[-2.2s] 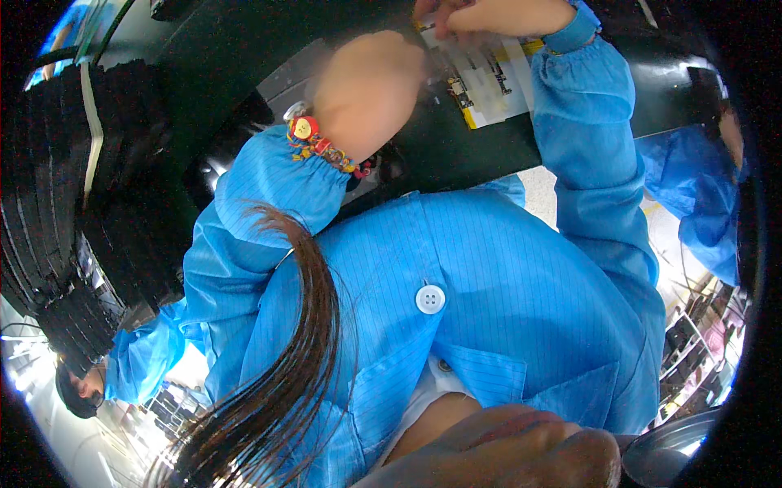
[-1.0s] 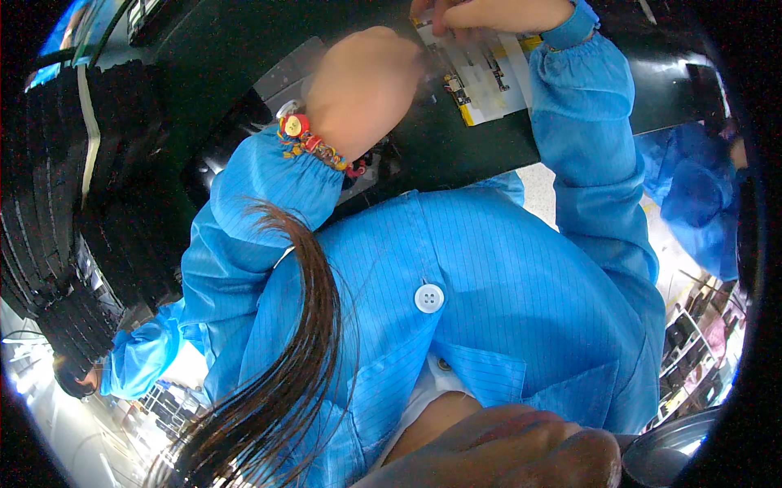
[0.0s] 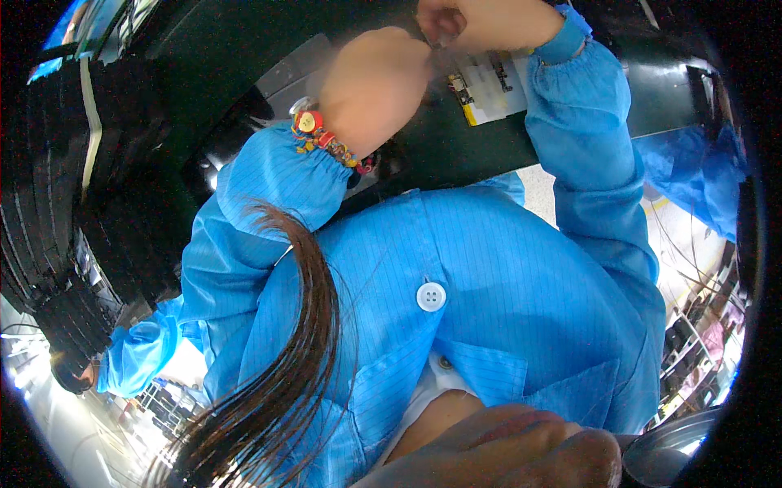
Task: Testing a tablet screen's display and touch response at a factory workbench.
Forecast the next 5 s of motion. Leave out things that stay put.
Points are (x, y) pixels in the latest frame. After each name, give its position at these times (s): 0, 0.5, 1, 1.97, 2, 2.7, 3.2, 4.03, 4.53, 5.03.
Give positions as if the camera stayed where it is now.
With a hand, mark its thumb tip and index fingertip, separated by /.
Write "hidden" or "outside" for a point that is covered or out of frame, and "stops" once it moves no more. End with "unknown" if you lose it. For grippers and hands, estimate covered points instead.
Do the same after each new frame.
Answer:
tablet screen panel: (297, 122) (326, 143) (299, 138) (292, 85) (295, 80) (271, 79) (261, 79) (289, 60) (295, 56) (303, 64)
clear protective film: (293, 85) (293, 85) (301, 137) (306, 76) (310, 71) (303, 59) (296, 56) (279, 66) (297, 54) (392, 54)
left hand: (421, 72)/(414, 57) (372, 96)/(381, 50) (219, 207)/(200, 187) (164, 118)/(204, 90) (167, 105)/(210, 81) (153, 79)/(208, 43) (151, 86)/(201, 45) (209, 92)/(214, 66) (157, 96)/(207, 59) (147, 97)/(198, 56)
right hand: (456, 48)/(444, 37) (444, 51)/(444, 35) outside (412, 48)/outside (395, 88)/(420, 27) (331, 185)/(344, 170) (252, 144)/(249, 117) (233, 182)/(207, 174) (317, 136)/(267, 125) outside

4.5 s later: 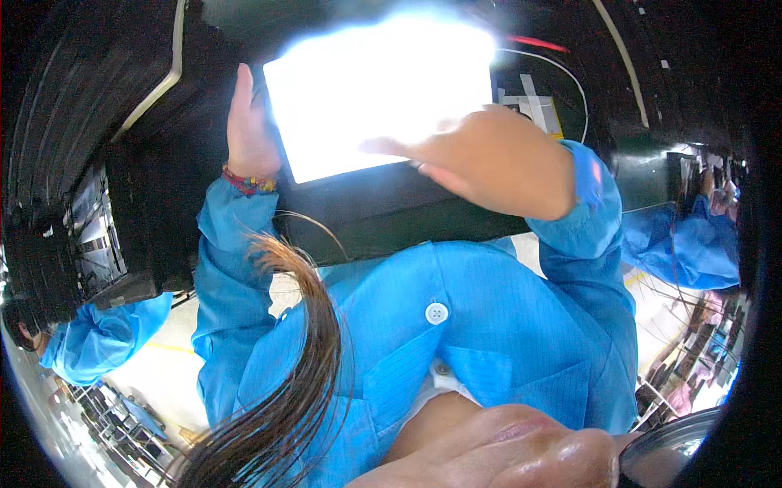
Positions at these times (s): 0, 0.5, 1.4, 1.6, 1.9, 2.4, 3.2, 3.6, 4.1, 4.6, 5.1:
tablet screen panel: (381, 98) (382, 107) (381, 108) (385, 105) (392, 104) (389, 107) (395, 104) (393, 105) stops
clear protective film: (409, 98) (473, 123) (414, 89) (399, 82) (544, 91) (560, 103) (399, 155) (394, 132) (389, 110) stops
left hand: (242, 75)/(300, 65) (235, 71)/(288, 59) (310, 111)/(309, 74) (314, 122)/(317, 78) (322, 116)/(317, 79) (319, 118)/(319, 80) (330, 109)/(334, 75) (291, 85)/(318, 69) (242, 73)/(306, 61) (246, 67)/(306, 59) (253, 71)/(296, 70)
right hand: (425, 167)/(387, 143) (463, 34)/(440, 52) (418, 78)/(384, 37) (381, 106)/(370, 97) outside/(560, 10) (586, 17)/(584, 21) (436, 213)/(416, 203) (385, 182)/(369, 172) (358, 110)/(345, 93) (453, 133)/(440, 107) (517, 158)/(507, 142)

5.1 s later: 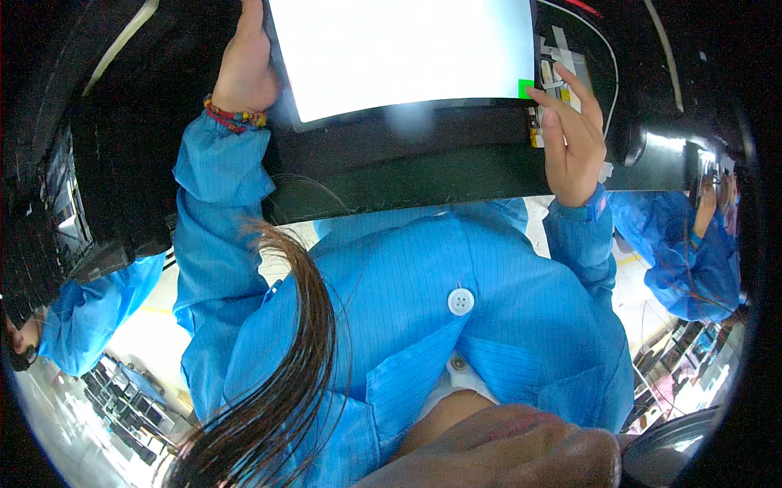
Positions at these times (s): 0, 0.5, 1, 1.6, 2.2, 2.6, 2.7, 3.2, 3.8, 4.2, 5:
tablet screen panel: (406, 46) (404, 42) (400, 43) (374, 41) (353, 45) (356, 37) (359, 36) (380, 30) (383, 32) (373, 33) (355, 41)
clear protective film: (406, 49) (404, 45) (400, 43) (374, 41) (353, 45) (356, 37) (359, 36) (380, 30) (383, 32) (373, 33) (355, 41)
white USB cable: (607, 46) (607, 46) (557, 5) (609, 42) (621, 61) (630, 75) (630, 72) (612, 40) stops
black test cable: hidden hidden hidden hidden hidden hidden hidden (543, 41) (543, 41) (523, 33) (520, 35)
left hand: (242, 1)/(294, 2) outside outside (213, 9)/(268, 3) (203, 9)/(252, 12) (203, 4)/(251, 7) (209, 7)/(266, 5) (227, 3)/outside (227, 1)/outside (224, 2)/outside (209, 9)/(262, 10)
right hand: (551, 111)/(540, 92) (471, 127)/(460, 104) (566, 22)/(555, 15) (522, 7)/outside (535, 42)/(526, 31) (529, 37)/(522, 29) (532, 38)/(524, 27) (627, 116)/(636, 104) (601, 68)/(606, 50) (514, 44)/(514, 25) (533, 30)/(526, 29)

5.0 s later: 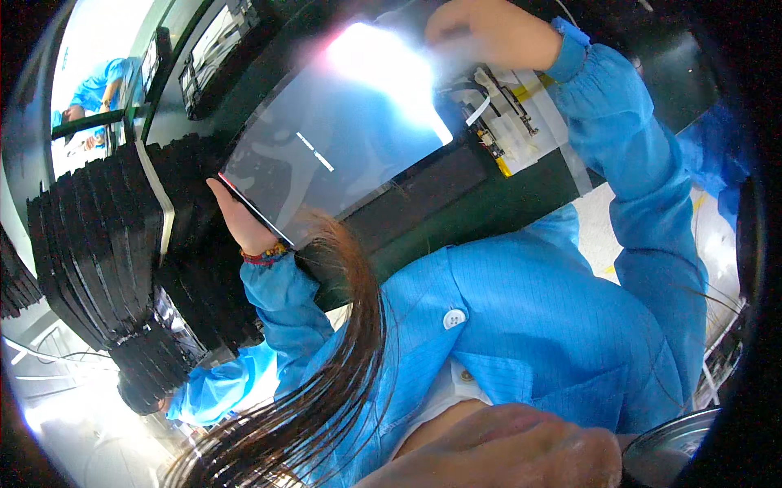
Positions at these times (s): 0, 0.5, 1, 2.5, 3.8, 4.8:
white USB cable: (567, 12) (567, 12) (567, 12) (567, 12) outside (551, 1)
black test cable: (446, 51) (448, 51) (489, 34) (460, 38) (451, 92) (451, 92)
left hand: (211, 179)/(250, 154) (212, 180)/(250, 152) (217, 170)/(257, 139) (221, 168)/(261, 139) (225, 164)/(258, 138) (209, 188)/(238, 159)
right hand: (432, 56)/(433, 53) (426, 66)/(433, 63) (607, 27)/(602, 7) (448, 68)/(429, 45) (420, 15)/(411, 1) (420, 61)/(420, 57)

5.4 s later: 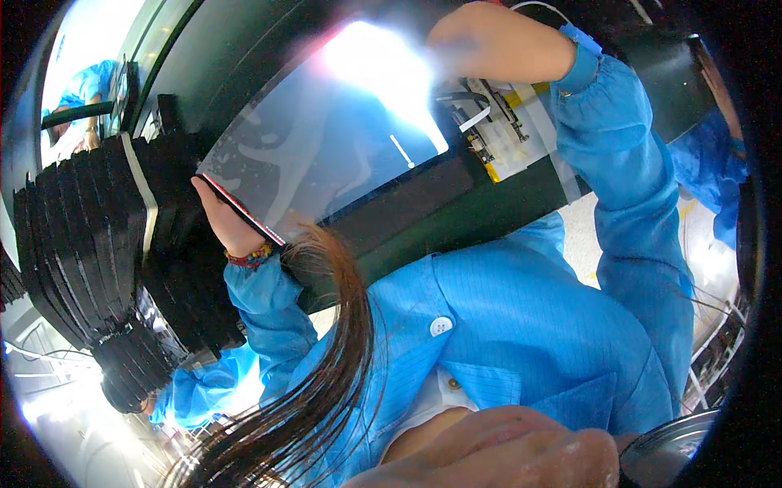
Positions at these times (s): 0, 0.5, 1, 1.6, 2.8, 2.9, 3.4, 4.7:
white USB cable: (547, 7) (541, 8) (541, 8) (541, 8) (462, 20) (464, 18) (447, 32) (520, 14)
black test cable: (462, 96) (449, 72) (442, 54) (447, 52) (502, 36) (502, 36) hidden hidden
left hand: (195, 177)/(231, 148) (197, 173)/(231, 144) (203, 163)/(241, 136) (204, 163)/(244, 137) (202, 164)/(241, 139) (201, 164)/(241, 139) (202, 165)/(240, 140) (199, 162)/(234, 142)
right hand: (436, 73)/(438, 70) (438, 75)/(432, 65) (435, 77)/(423, 59) (438, 75)/(425, 54) outside outside (477, 46)/(477, 30) (482, 136)/(469, 89)

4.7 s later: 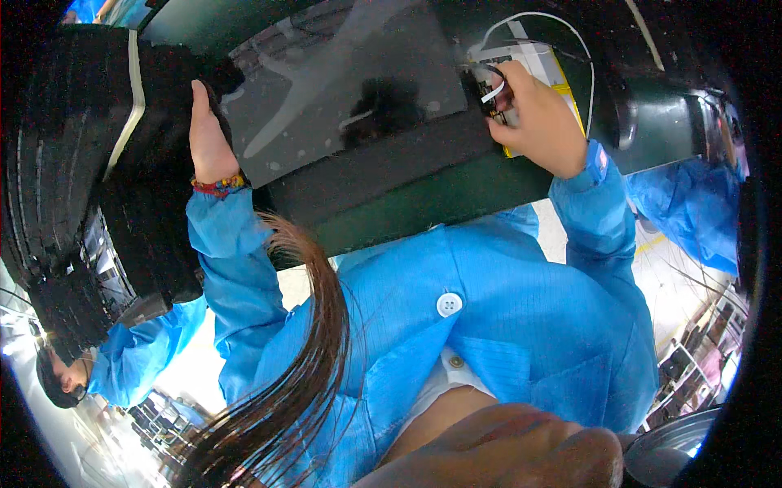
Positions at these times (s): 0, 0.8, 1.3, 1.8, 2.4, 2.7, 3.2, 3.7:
tablet screen panel: (345, 83) (338, 82) (295, 97) (362, 131) (358, 112) (356, 100) (358, 101) outside
red pen: (529, 11) (529, 11) (529, 11) outside (576, 27) (529, 63) (530, 69) (561, 28)
white ribbon cable: (494, 93) (500, 63) (484, 71) (459, 82) hidden hidden hidden hidden
left hand: (197, 81)/(238, 72) (194, 77)/(236, 62) (217, 211)/(184, 179) (286, 185)/(313, 175) (344, 181)/(361, 147) (384, 170)/(405, 128) (384, 165)/(398, 127) outside
right hand: (493, 121)/(494, 76) (486, 89)/(494, 46) (508, 77)/(506, 32) outside (504, 19)/(496, 20) (452, 86)/(474, 83) (456, 83)/(484, 81) (551, 6)/outside

